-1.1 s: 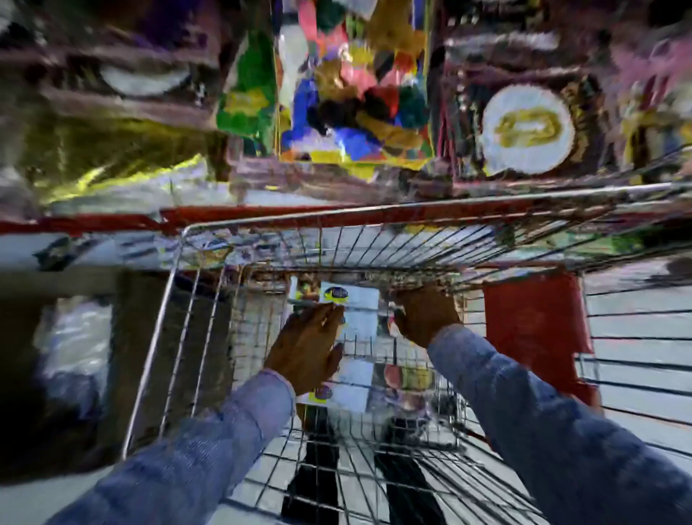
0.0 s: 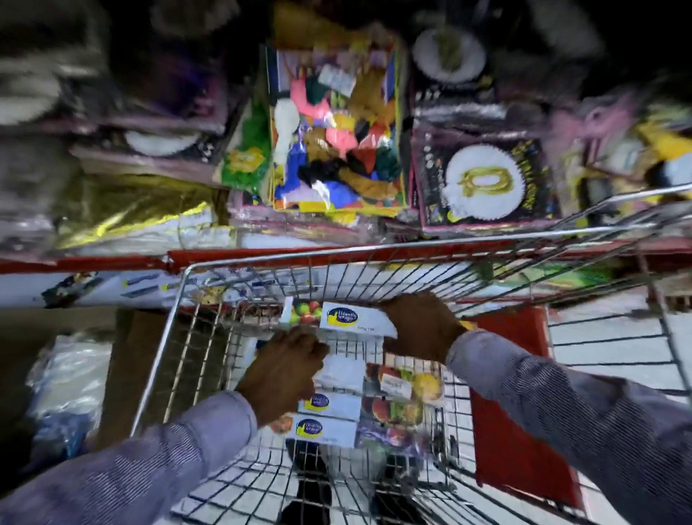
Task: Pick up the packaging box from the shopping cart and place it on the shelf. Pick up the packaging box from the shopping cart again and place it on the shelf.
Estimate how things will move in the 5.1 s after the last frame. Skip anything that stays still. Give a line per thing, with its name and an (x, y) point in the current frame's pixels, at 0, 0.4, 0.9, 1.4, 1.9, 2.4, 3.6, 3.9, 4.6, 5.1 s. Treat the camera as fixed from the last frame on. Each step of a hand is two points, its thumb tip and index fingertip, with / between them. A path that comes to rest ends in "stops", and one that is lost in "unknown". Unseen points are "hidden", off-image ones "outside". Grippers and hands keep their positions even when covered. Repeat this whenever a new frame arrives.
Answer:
light blue wrap box with fruit pictures: (373, 323) (418, 171) outside outside outside outside outside stops
light blue wrap box with price sticker: (346, 373) (410, 288) outside outside outside outside outside outside stops
left hand: (286, 412)/(308, 366) (298, 374)/(349, 257) unknown
right hand: (381, 341)/(380, 315) (458, 211)/(470, 145) unknown

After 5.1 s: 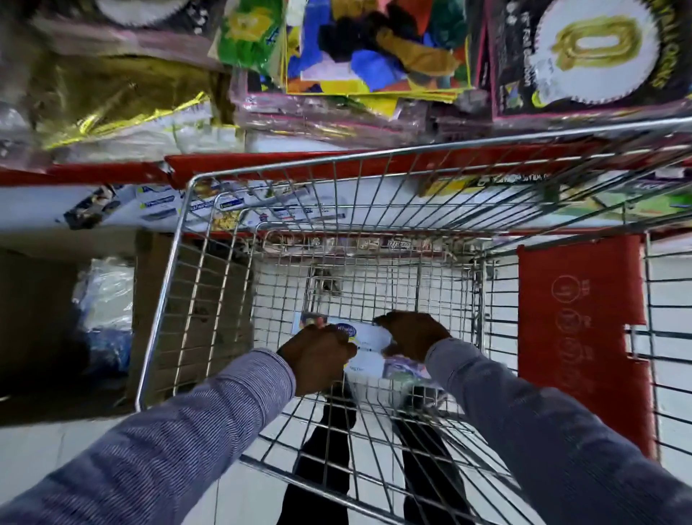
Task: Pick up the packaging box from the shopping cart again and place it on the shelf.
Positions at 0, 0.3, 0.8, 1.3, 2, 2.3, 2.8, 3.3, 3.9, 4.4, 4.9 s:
light blue wrap box with fruit pictures: (370, 336) (393, 308) (423, 259) hidden hidden hidden hidden hidden hidden hidden hidden
light blue wrap box with purple end: (368, 366) (376, 366) (377, 353) (400, 78) hidden hidden hidden hidden hidden hidden hidden
left hand: (335, 372)/(340, 374) (344, 364)/(352, 349) (363, 354)/(372, 330) (393, 233)/(392, 11) unknown
right hand: (385, 349)/(380, 320) (403, 328)/(399, 291) (426, 284)/(426, 230) unknown

